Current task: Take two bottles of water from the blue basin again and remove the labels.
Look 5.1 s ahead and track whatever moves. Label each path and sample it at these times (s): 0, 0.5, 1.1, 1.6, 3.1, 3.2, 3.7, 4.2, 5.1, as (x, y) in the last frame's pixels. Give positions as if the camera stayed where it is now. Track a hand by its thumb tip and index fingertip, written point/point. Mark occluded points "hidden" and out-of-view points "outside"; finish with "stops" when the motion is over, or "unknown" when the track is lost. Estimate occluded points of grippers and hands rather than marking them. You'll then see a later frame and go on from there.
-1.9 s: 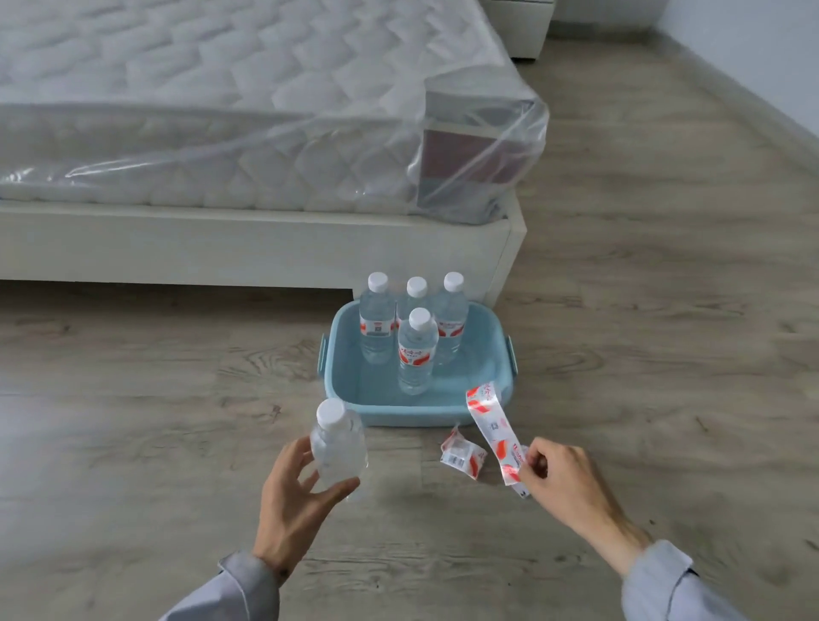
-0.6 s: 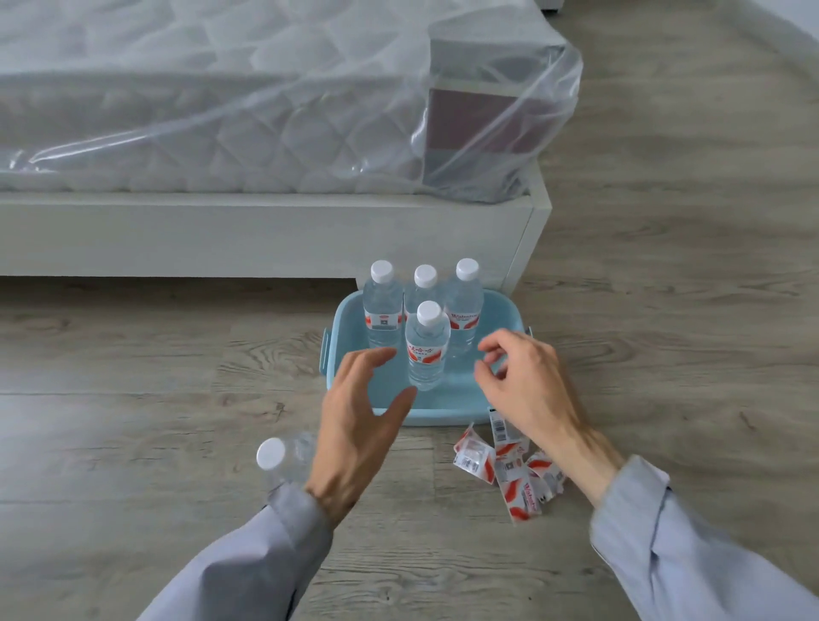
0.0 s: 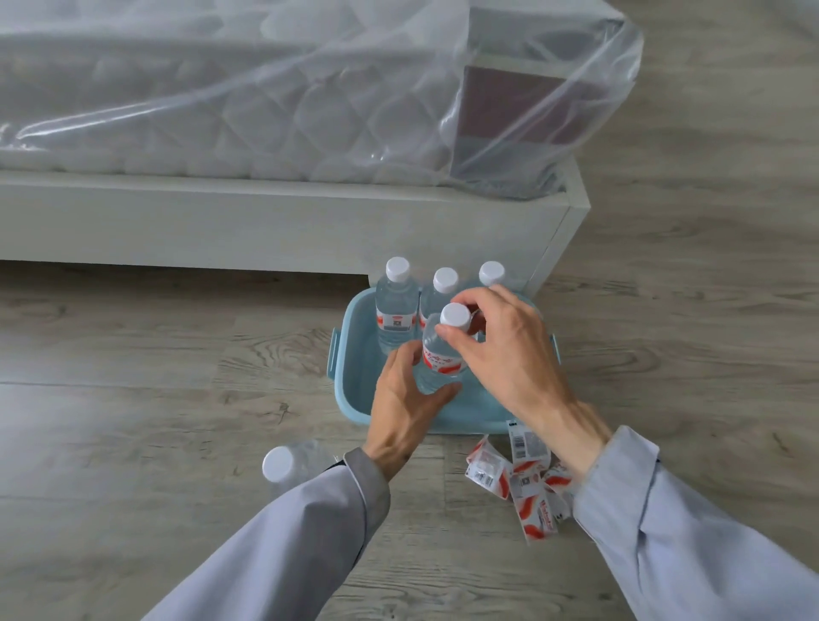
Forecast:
clear water bottle with white cap: (444, 350) (463, 360) (432, 428) (429, 444) (419, 469) (422, 469) (421, 437) (419, 410) (457, 442)
red and white bottle label: (443, 360) (459, 356) (430, 402) (428, 422) (418, 444) (420, 446) (420, 411) (424, 405) (551, 293)
left hand: (458, 386)/(431, 349) (480, 412)/(465, 359) (433, 499)/(449, 421) (430, 518)/(458, 440) (410, 546)/(477, 455) (414, 548)/(477, 454) (417, 520)/(461, 441) (418, 493)/(446, 426) (458, 513)/(453, 452)
right hand: (440, 323)/(454, 309) (499, 310)/(472, 276) (498, 368)/(465, 331) (503, 386)/(474, 334) (515, 407)/(494, 373) (513, 405)/(494, 373) (520, 386)/(486, 380) (522, 407)/(501, 332) (602, 255)/(597, 255)

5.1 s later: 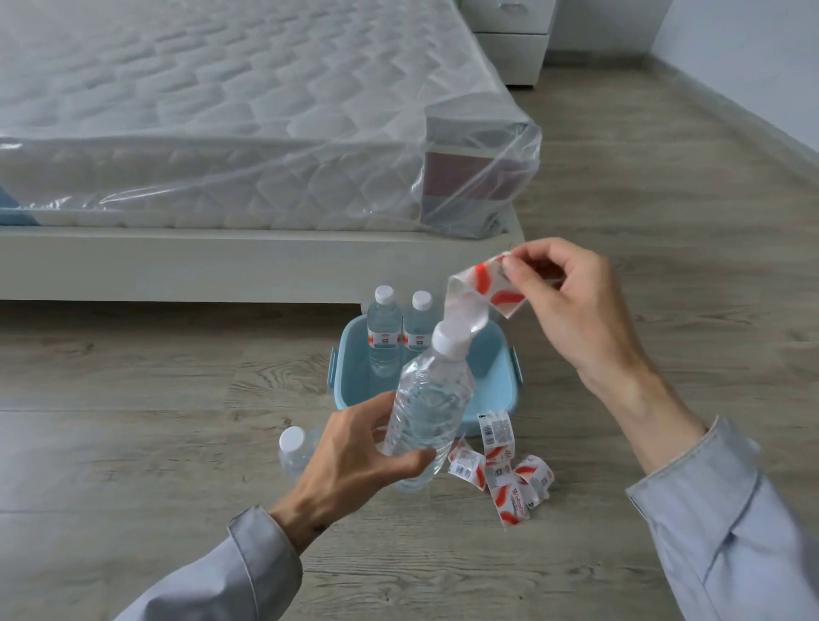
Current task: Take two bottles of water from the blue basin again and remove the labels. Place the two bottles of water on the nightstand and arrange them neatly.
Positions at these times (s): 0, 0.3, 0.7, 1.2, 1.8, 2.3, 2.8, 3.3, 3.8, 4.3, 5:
clear water bottle with white cap: (298, 452) (298, 452) (298, 452) (298, 452) (298, 452) (296, 445) (297, 365) hidden hidden hidden outside
clear water bottle with white cap: (430, 403) (409, 410) (399, 427) (402, 440) (405, 462) (395, 452) (412, 404) hidden hidden hidden outside
red and white bottle label: (484, 288) (521, 361) (553, 419) (528, 466) (528, 466) (528, 466) (528, 466) (528, 466) hidden hidden hidden
left hand: (432, 450)/(428, 413) (418, 455)/(409, 415) (412, 469)/(400, 425) (414, 481)/(398, 435) (395, 510)/(375, 470) (323, 484)/(303, 440) (334, 441)/(313, 404) unknown
right hand: (507, 260)/(504, 260) (561, 350)/(558, 350) (570, 414)/(564, 412) (464, 452)/(468, 424) (390, 491)/(410, 445) (380, 482)/(403, 435) (394, 437)/(418, 391) unknown

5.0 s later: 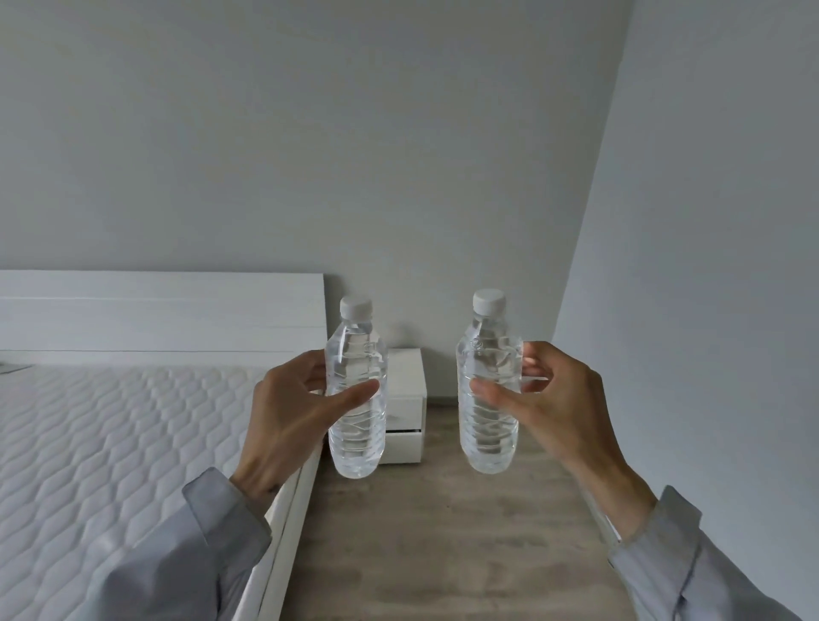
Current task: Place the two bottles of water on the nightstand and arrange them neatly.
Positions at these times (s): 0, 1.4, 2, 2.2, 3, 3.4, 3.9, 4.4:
clear water bottle with white cap: (356, 389) (342, 257) (355, 322) (357, 327) stops
clear water bottle with white cap: (489, 383) (375, 273) (373, 330) (372, 337) stops
left hand: (374, 387)/(358, 367) (347, 273)/(340, 265) (358, 337)/(355, 331) (360, 341)/(357, 334) stops
right hand: (474, 390)/(498, 364) (371, 279)/(379, 268) (370, 336)/(376, 327) (369, 342)/(375, 333) stops

